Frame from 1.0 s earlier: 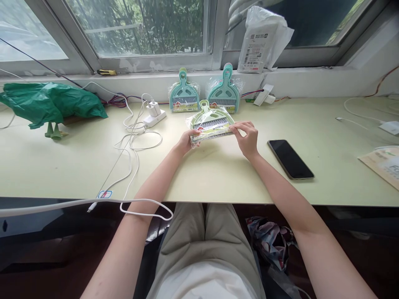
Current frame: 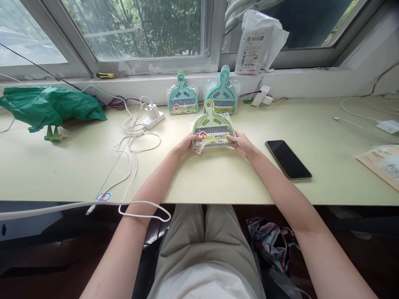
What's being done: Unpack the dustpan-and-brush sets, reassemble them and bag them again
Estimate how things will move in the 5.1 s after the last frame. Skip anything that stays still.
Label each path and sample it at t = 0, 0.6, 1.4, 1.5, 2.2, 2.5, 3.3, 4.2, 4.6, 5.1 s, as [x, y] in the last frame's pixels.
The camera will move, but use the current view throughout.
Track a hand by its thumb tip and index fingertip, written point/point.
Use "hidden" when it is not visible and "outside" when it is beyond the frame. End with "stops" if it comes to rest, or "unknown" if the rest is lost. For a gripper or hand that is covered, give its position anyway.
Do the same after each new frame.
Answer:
bagged green dustpan-and-brush set: [213, 130] [223, 120] [218, 121] [217, 120] [216, 119] [217, 119] [217, 124] [220, 103] stops
left hand: [203, 139]/[204, 137] [212, 140]/[211, 129] [199, 130]/[195, 120] [202, 131]/[199, 126] [206, 129]/[202, 126] [206, 130]/[202, 128] [197, 128]/[199, 130] [172, 125]/[177, 128] [177, 127]/[181, 131] [178, 128]/[183, 132]
right hand: [225, 136]/[225, 132] [232, 132]/[233, 129] [227, 132]/[230, 126] [227, 131]/[230, 126] unknown

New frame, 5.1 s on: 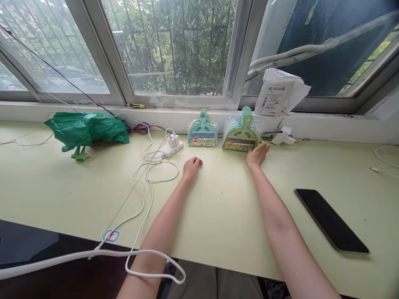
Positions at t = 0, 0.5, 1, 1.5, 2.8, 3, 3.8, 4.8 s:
light blue dustpan: [203, 133] [203, 133] [202, 132] [202, 133] [230, 168] [230, 166] [236, 167] [233, 174]
light blue hand brush: [203, 131] [203, 131] [202, 130] [202, 132] [231, 166] [230, 163] [233, 165] [231, 173]
colorful paper label card: [203, 142] [203, 142] [200, 142] [202, 143] [229, 181] [228, 177] [241, 175] [241, 179]
clear plastic bag: [203, 135] [203, 135] [202, 133] [202, 135] [231, 170] [230, 168] [237, 170] [232, 177]
left hand: [198, 160]/[202, 164] [198, 160]/[203, 163] [199, 159]/[204, 164] [200, 157]/[205, 164] [222, 170]/[220, 169] [221, 167]/[219, 165] [217, 165]/[222, 171] [212, 161]/[213, 167]
right hand: [252, 147]/[259, 142] [211, 154]/[207, 147] [204, 143]/[207, 132] [208, 144]/[219, 136] [240, 180]/[248, 162] [237, 181]/[233, 173] [246, 172]/[248, 169] [243, 175]/[245, 168]

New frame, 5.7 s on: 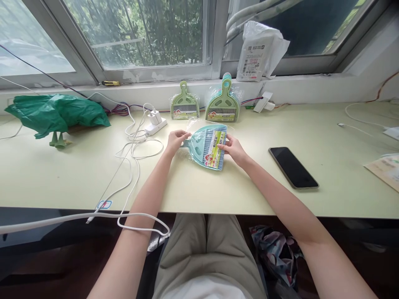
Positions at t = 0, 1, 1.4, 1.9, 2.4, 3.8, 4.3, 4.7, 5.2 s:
light blue dustpan: [206, 147] [215, 137] [209, 139] [213, 147] [215, 148] [210, 148] [208, 154] stops
light blue hand brush: [204, 146] [211, 135] [206, 138] [210, 145] [212, 146] [250, 135] [244, 151] [240, 152] [240, 151]
colorful paper label card: [216, 149] [218, 142] [222, 137] [262, 136] [272, 146] stops
clear plastic bag: [199, 140] [165, 143] stops
left hand: [191, 134]/[189, 138] [195, 132]/[195, 130] [198, 138]/[199, 136] [199, 137]/[201, 135] [202, 137]/[202, 135] [198, 137]/[201, 137] [196, 142]/[197, 144] [192, 140]/[194, 142] [185, 134]/[188, 135]
right hand: [216, 145]/[217, 136] [224, 138]/[227, 133] [228, 134]/[226, 139] [257, 133]/[253, 132] [244, 133]/[241, 131] [260, 125]/[243, 132] [244, 132]/[245, 140] [241, 139]/[243, 142] [246, 134]/[246, 138]

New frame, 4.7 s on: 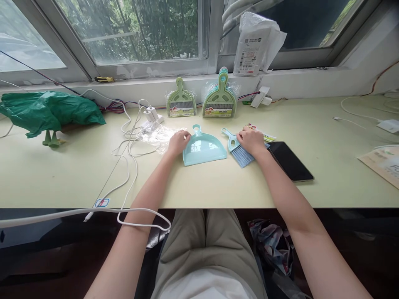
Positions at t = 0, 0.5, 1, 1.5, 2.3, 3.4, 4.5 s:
light blue dustpan: [203, 149] [203, 148] [203, 149] [207, 148] [217, 152] [228, 154] [228, 151]
light blue hand brush: [238, 148] [238, 146] [236, 148] [237, 139] [227, 148] stops
left hand: [189, 136]/[191, 139] [182, 130]/[185, 131] [189, 130]/[188, 140] [192, 137]/[188, 146] [209, 146]/[203, 154] [207, 148]/[209, 146] [204, 147]/[206, 149]
right hand: [238, 134]/[240, 137] [243, 129]/[243, 134] [232, 142]/[236, 141] [236, 132]/[239, 131] [224, 139]/[225, 138] [219, 148]/[220, 146] [218, 148]/[219, 146]

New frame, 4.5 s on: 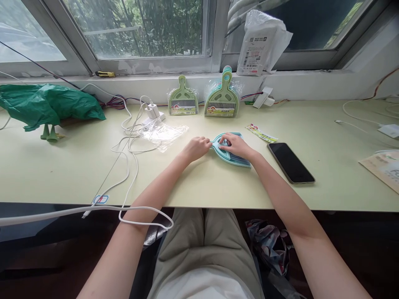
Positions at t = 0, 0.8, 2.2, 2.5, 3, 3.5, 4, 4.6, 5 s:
light blue dustpan: [229, 151] [229, 150] [214, 134] [209, 131] [200, 130] [209, 133] [213, 134] [211, 129] [212, 130]
light blue hand brush: [228, 149] [228, 148] [213, 132] [208, 129] [199, 127] [208, 131] [212, 130] [210, 126] [211, 127]
colorful paper label card: [262, 134] [262, 134] [256, 131] [239, 133] [232, 141] [216, 149] [218, 143] [216, 136] [217, 136]
left hand: [206, 146]/[207, 148] [205, 146]/[206, 148] [205, 136]/[205, 129] [201, 132]/[200, 125] [195, 131]/[192, 125] [203, 134]/[200, 126] [211, 142]/[206, 130] [206, 137]/[201, 125] [206, 136]/[201, 125]
right hand: [220, 147]/[221, 146] [220, 148]/[220, 146] [248, 132]/[251, 127] [238, 139]/[237, 135] [238, 138]/[241, 131] [222, 146]/[222, 144] [223, 139]/[226, 137] [224, 132]/[222, 131] [217, 138]/[217, 135]

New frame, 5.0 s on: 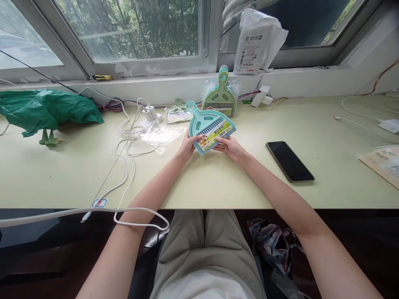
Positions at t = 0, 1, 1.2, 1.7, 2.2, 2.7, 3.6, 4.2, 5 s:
light blue hand brush: [208, 127] [210, 125] [211, 124] [215, 124] [214, 127] [206, 136] [205, 135] [207, 130] [210, 122]
colorful paper label card: [214, 136] [217, 135] [218, 134] [222, 133] [222, 135] [217, 141] [215, 140] [215, 139] [219, 134]
clear plastic bag: [164, 136] [164, 136] [164, 136] [164, 136] [184, 143] [170, 135] [172, 122] [179, 109] [208, 99]
left hand: [204, 137]/[199, 126] [205, 136]/[199, 124] [198, 125]/[198, 121] [182, 139]/[188, 139] [191, 141]/[196, 136] [184, 139]/[188, 131] [174, 133]/[181, 124] [185, 126]/[179, 114] [203, 133]/[207, 132]
right hand: [215, 138]/[214, 136] [215, 136]/[215, 136] [218, 134]/[218, 133] [223, 134]/[223, 132] [222, 135]/[222, 134] [216, 141]/[216, 140] [215, 141]/[215, 140] [213, 138]/[214, 138] [217, 134]/[217, 133]

